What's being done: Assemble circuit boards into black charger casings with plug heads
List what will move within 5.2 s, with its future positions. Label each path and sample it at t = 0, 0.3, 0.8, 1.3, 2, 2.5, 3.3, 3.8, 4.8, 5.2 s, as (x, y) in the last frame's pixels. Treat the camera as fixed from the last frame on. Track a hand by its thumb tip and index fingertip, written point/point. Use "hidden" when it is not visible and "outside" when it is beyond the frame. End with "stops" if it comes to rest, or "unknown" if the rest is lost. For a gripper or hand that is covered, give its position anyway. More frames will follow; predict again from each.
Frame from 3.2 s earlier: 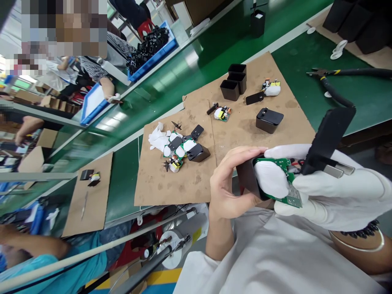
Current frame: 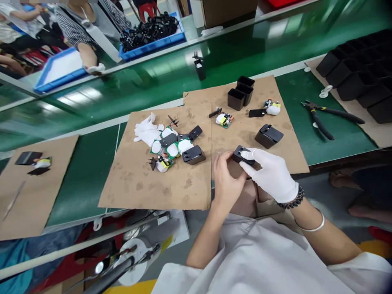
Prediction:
black charger casing: (241, 161) (246, 161) (251, 157) (252, 156) (274, 151) (238, 142) (262, 34) (213, 65) stops
black charger casing: (246, 83) (246, 83) (246, 83) (246, 83) (246, 83) (246, 83) (246, 83) (243, 106) (233, 163) (232, 163)
left hand: (245, 168)/(233, 154) (223, 172)/(217, 162) (240, 154)/(244, 146) (239, 154)/(242, 147) (223, 156)/(226, 155) (224, 158)/(228, 158) (240, 160)/(246, 158) (239, 161)/(245, 158) (246, 173)/(233, 149) (246, 172)/(231, 149)
right hand: (245, 161)/(239, 157) (247, 163)/(241, 159) (245, 162)/(241, 156) (244, 162)/(239, 158) (271, 135)/(265, 131) (262, 134)/(255, 131) (253, 60)/(255, 52) unknown

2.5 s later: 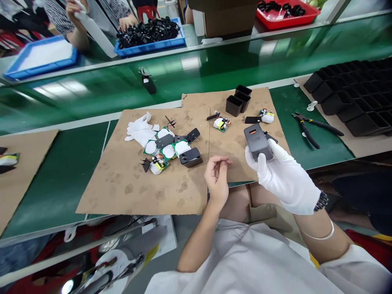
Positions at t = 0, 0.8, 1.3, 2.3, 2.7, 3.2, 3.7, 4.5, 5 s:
black charger casing: (258, 143) (264, 50) (222, 72) stops
black charger casing: (244, 91) (244, 91) (241, 112) (233, 167) (231, 167) (234, 178) (238, 193) (241, 202) (237, 200)
circuit board with plug head: (266, 117) (266, 117) (266, 117) (268, 111) (269, 112) (298, 149) (271, 185) (266, 197) (257, 195)
left hand: (223, 161)/(227, 161) (237, 164)/(243, 162) (237, 164)/(242, 162) (243, 176)/(232, 153) (244, 175)/(230, 153) (251, 184)/(228, 154) (254, 204)/(233, 164) (253, 219)/(238, 172) (251, 220)/(239, 171)
right hand: (261, 139)/(255, 137) (251, 72)/(253, 65) unknown

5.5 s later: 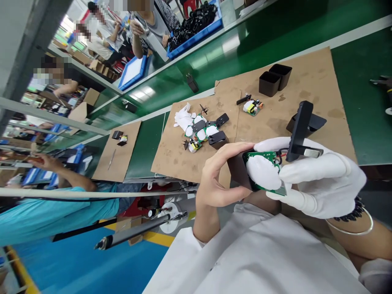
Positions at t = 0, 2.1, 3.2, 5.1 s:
black charger casing: (241, 170) (238, 167) (242, 170) (249, 175)
circuit board with plug head: (267, 171) (253, 167) (258, 171) hidden
left hand: (259, 195)/(252, 148) (247, 194)/(242, 149) (253, 199)/(247, 151) (259, 207)/(254, 157)
right hand: (267, 185)/(271, 181) (258, 170)/(259, 184) (263, 173)/(261, 183) unknown

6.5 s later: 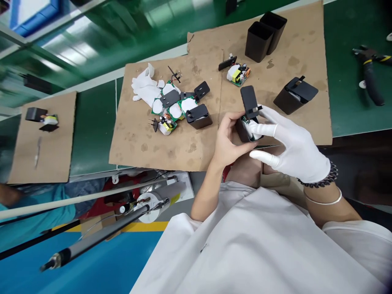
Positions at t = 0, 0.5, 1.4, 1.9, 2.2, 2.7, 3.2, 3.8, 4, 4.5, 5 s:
black charger casing: (246, 130) (249, 150) (254, 122) (254, 124) (258, 117) (253, 120) (274, 113) (265, 128) (270, 127) (272, 126) (280, 121)
circuit board with plug head: (252, 127) (252, 143) (258, 115) (256, 118) (260, 111) (254, 117) (277, 108) (268, 123) (273, 121) (275, 121) (284, 117)
circuit board with plug head: (234, 3) (234, 3) (234, 3) (234, 3) (234, 3) (167, 12) (223, 57) (217, 58) stops
left hand: (262, 144)/(245, 117) (246, 167)/(253, 136) (270, 128)/(251, 111) (257, 135)/(249, 113) (204, 86)/(204, 72) (181, 24)/(171, 26) (214, 66)/(215, 70) (247, 125)/(248, 111) (264, 109)/(274, 108) (261, 112)/(278, 110) (250, 108)/(256, 102)
right hand: (252, 148)/(247, 129) (261, 139)/(257, 116) (257, 120)/(260, 121) (252, 125)/(249, 119) (257, 120)/(252, 115) (253, 122)/(246, 116) (270, 121)/(269, 106) (260, 126)/(261, 118) (260, 129)/(263, 113) (262, 126)/(261, 118) (272, 119)/(273, 112)

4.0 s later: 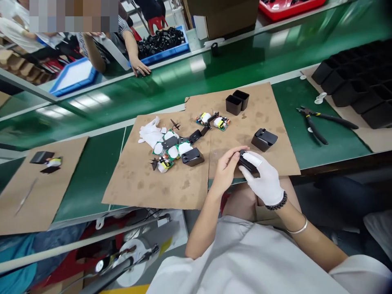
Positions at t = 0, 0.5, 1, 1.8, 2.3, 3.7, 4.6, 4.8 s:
black charger casing: (248, 163) (249, 163) (253, 160) (250, 162) (252, 162) (257, 155) (262, 163) (265, 163)
circuit board with plug head: (249, 159) (250, 159) (255, 157) (251, 159) (253, 159) (257, 152) (263, 160) (266, 160)
left hand: (240, 151)/(248, 149) (239, 153)/(251, 152) (230, 150)/(235, 146) (244, 151)/(250, 150) (245, 151)/(251, 154) (229, 146)/(233, 143) (257, 149)/(265, 152) (256, 150)/(266, 153)
right hand: (242, 164)/(241, 154) (243, 163)/(241, 157) (247, 159)/(246, 154) (247, 166)/(253, 151) (247, 165)/(250, 154) (251, 162)/(249, 150) (258, 170)/(264, 155) (256, 170)/(268, 154)

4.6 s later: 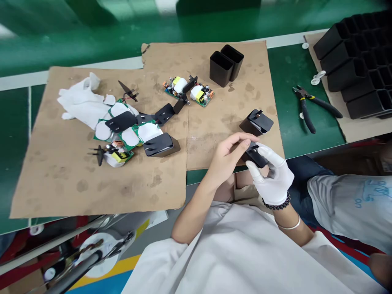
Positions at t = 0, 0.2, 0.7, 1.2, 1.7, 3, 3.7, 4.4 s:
black charger casing: (254, 156) (258, 156) (256, 156) (256, 152) (250, 157) (246, 157) (244, 154) hidden
circuit board with plug head: (256, 153) (259, 153) (258, 153) (257, 148) (252, 153) (250, 153) (247, 151) hidden
left hand: (251, 139)/(260, 143) (251, 141)/(261, 145) (252, 142)/(261, 146) (232, 130)/(234, 131) (241, 137)/(246, 138) (254, 163)/(253, 149) (247, 157)/(250, 145) (220, 155)/(218, 144)
right hand: (246, 162)/(258, 148) (245, 162)/(263, 146) (246, 156)/(250, 152) (249, 154)/(249, 150) (244, 157)/(246, 154) (253, 150)/(255, 150) (242, 160)/(245, 155) unknown

